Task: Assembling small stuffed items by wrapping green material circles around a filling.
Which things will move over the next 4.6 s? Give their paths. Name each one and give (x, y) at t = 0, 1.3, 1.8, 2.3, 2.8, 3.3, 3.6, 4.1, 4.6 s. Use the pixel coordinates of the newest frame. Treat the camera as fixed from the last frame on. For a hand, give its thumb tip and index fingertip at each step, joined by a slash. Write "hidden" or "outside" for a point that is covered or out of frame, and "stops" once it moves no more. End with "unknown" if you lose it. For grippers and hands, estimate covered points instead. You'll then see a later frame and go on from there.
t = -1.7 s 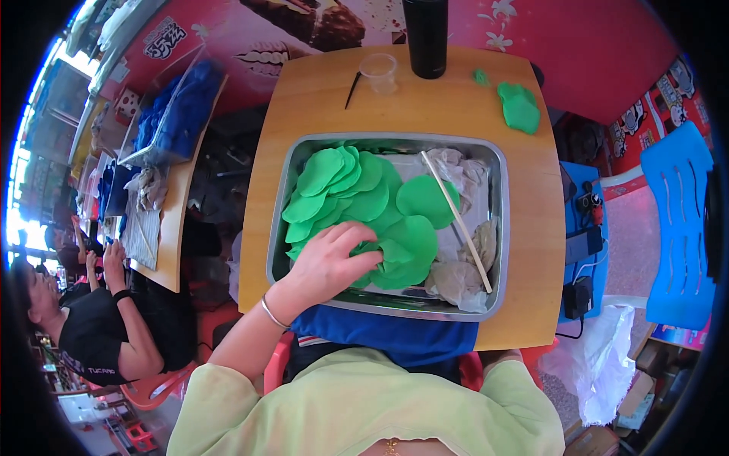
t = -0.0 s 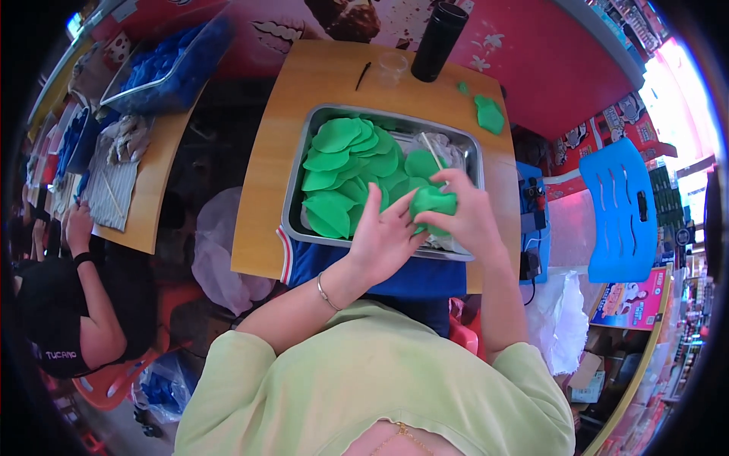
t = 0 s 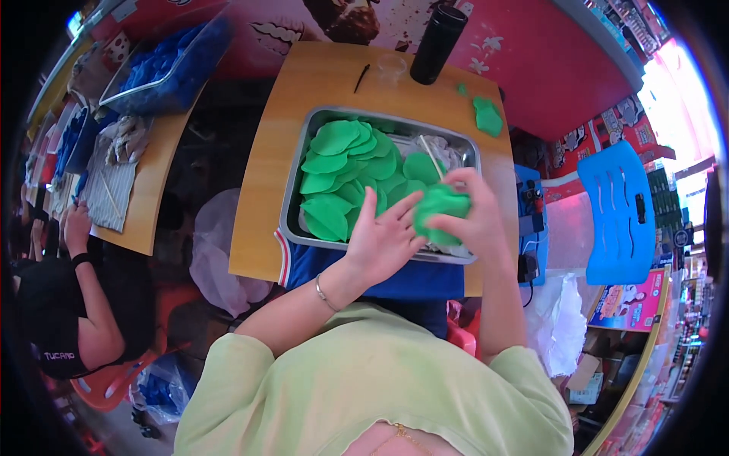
crinkled green fabric circles: (441, 213) (414, 204) (410, 211) (411, 208) (418, 204) (422, 214) (415, 216) (415, 222) (462, 219)
left hand: (371, 186)/(423, 191) (406, 204)/(426, 206) (417, 219)/(419, 205) (417, 217)/(413, 201) (419, 208)/(410, 198) (402, 202)/(406, 199) (407, 205)/(415, 194) (409, 203)/(421, 194) (377, 172)/(418, 168)
right hand: (479, 215)/(471, 192) (435, 217)/(435, 201) (438, 218)/(436, 203) (440, 212)/(437, 196) (431, 210)/(434, 193) (428, 218)/(444, 197) (422, 221)/(433, 208) (415, 223)/(424, 213) (470, 195)/(463, 191)

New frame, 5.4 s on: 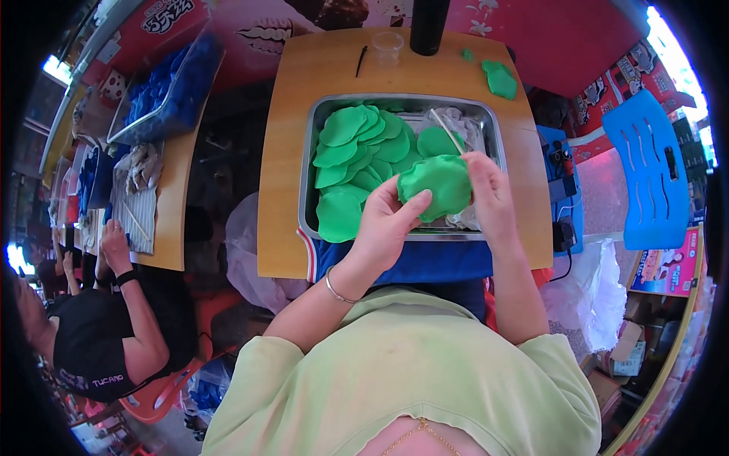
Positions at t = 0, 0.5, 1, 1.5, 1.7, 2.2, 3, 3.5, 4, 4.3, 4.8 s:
crinkled green fabric circles: (435, 186) (416, 189) (496, 198) (391, 169) (390, 176) (380, 165) (373, 163) (390, 167) (504, 115) (510, 93) (502, 104)
left hand: (432, 189)/(433, 175) (413, 185)/(411, 156) (373, 165)/(398, 149) (394, 177)/(401, 164) (383, 174)/(390, 163) (366, 158)/(373, 153) (368, 161)/(366, 147) (388, 164)/(384, 150) (430, 150)/(433, 133) (457, 115)/(457, 103) (490, 88)/(479, 76)
right hand: (471, 157)/(460, 167) (445, 171)/(439, 159) (453, 167)/(443, 160) (414, 145)/(410, 148) (405, 153)/(404, 154) (409, 146)/(399, 145) (396, 167)/(402, 155) (411, 166)/(424, 150) (510, 116)/(516, 97) (515, 95)/(519, 77) (512, 96)/(521, 84)

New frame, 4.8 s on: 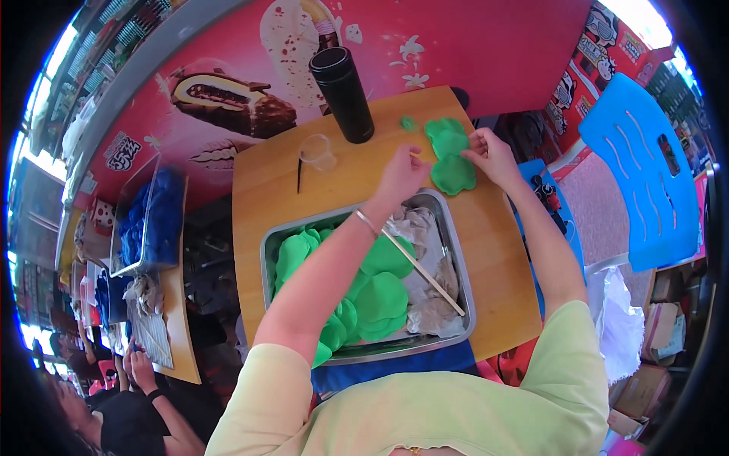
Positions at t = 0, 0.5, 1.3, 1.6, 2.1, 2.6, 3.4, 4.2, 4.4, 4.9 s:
crinkled green fabric circles: (453, 174) (460, 159) (444, 134) (435, 120) (431, 111) (428, 108) (423, 119) stops
small stack of shaped green pieces: (447, 137) (447, 137) (437, 111) (427, 99) (423, 92) (421, 90) (413, 97) stops
left hand: (434, 163)/(422, 150) (452, 164)/(439, 144) (429, 115)/(422, 119) (419, 104)/(413, 108) (411, 96)/(407, 98) (404, 107)/(395, 100) (259, 335)/(255, 321) unknown
right hand: (467, 155)/(475, 135) (463, 171)/(475, 153) (453, 143)/(464, 124) (442, 130)/(455, 112) (434, 120)/(448, 103) (438, 114)/(456, 92) (461, 163)/(471, 144) (396, 289)/(392, 269) (374, 303)/(371, 286) (327, 336)/(331, 320)

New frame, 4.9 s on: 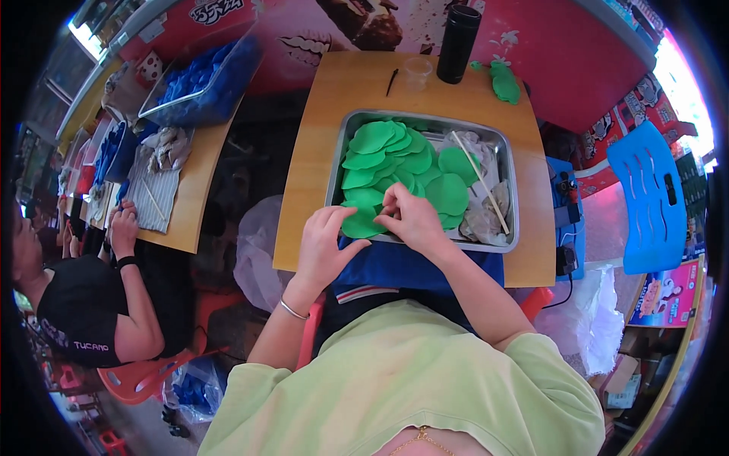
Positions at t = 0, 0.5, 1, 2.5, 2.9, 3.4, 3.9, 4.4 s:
smooth green fabric circle: (362, 220) (399, 208) (411, 207) (363, 181) (382, 202) (373, 205) (364, 197) (372, 197)
thin grey-beige cloth: (483, 223) (483, 223) hidden (469, 216) (450, 201) (442, 205) (444, 195) (457, 185)
left hand: (366, 236)/(355, 210) (385, 216)/(378, 194) (398, 217)/(399, 218) (356, 200)/(364, 192) (384, 229)/(393, 219) (376, 231)/(382, 222) (376, 219)/(376, 216) (387, 216)/(385, 207)
right hand: (382, 216)/(391, 202) (423, 206)/(416, 204) (436, 205)/(446, 189) (478, 205)/(483, 202) (467, 203)/(463, 184) (449, 184)/(452, 179) (454, 210)/(454, 194) (476, 184)/(464, 164)

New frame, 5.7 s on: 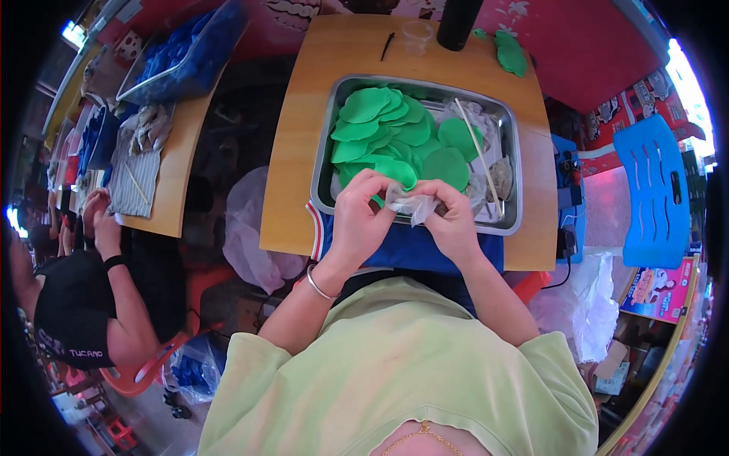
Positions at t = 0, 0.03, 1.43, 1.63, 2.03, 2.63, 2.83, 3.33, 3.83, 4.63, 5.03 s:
smooth green fabric circle: (394, 174) (396, 172) (407, 176) (408, 172) (423, 172) (419, 171) (416, 172) (423, 178) (430, 174) (433, 182) (437, 186)
thin grey-beige cloth: (411, 204) (415, 203) (434, 206) (440, 202) (434, 218) (428, 218) (433, 214) (446, 197) (443, 202) (456, 195) (461, 205)
left hand: (401, 193)/(401, 187) (402, 193)/(403, 186) (418, 197)/(418, 191) (418, 197)/(418, 190) (423, 204)/(421, 195) (419, 192)/(419, 184) (420, 190)/(420, 188) (425, 193)/(428, 189) (430, 194)/(428, 186) (439, 198)/(435, 195) (442, 205)/(440, 201)
right hand: (417, 206)/(412, 194) (419, 205)/(414, 193) (435, 201)/(430, 186) (439, 202)/(434, 188) (440, 214)/(431, 189) (439, 214)/(431, 189) (445, 205)/(438, 187) (442, 198)/(448, 192) (440, 205)/(448, 186) (446, 194)/(453, 182) (451, 199)/(459, 191)

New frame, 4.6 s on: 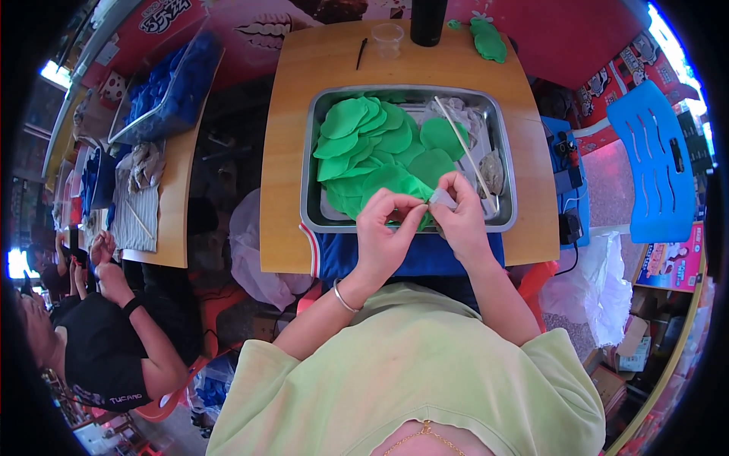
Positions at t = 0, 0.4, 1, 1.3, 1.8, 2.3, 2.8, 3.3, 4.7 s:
thin grey-beige cloth: (442, 199) (448, 209) (449, 212) (447, 228) (446, 205) (447, 196) (451, 205) (442, 217) (443, 206)
left hand: (424, 206)/(420, 203) (428, 212)/(425, 208) (426, 209)/(424, 205) (429, 211)/(425, 204) (426, 204)/(421, 197) (424, 196)/(422, 193) (431, 200)/(429, 192) (425, 194)/(425, 191) (424, 210)/(422, 206)
right hand: (432, 199)/(438, 186) (438, 204)/(444, 195) (434, 206)/(438, 194) (437, 199)/(442, 185) (439, 207)/(441, 176) (443, 198)/(438, 162) (443, 196)/(457, 186) (437, 215)/(446, 198) (434, 204)/(446, 189)

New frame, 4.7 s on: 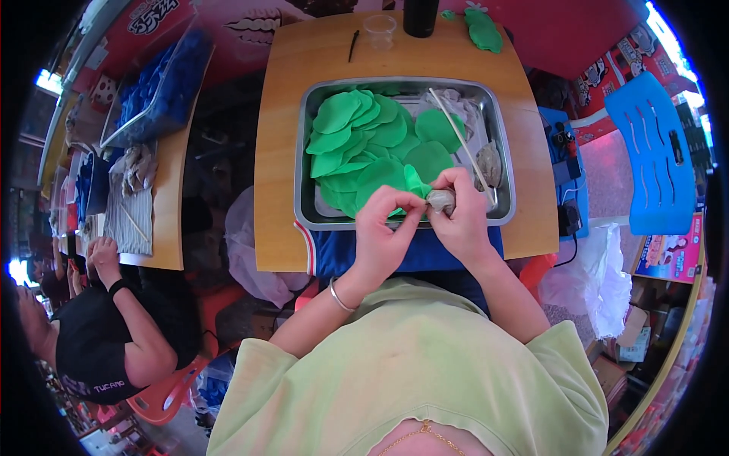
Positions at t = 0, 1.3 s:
thin grey-beige cloth: (441, 201) (426, 203)

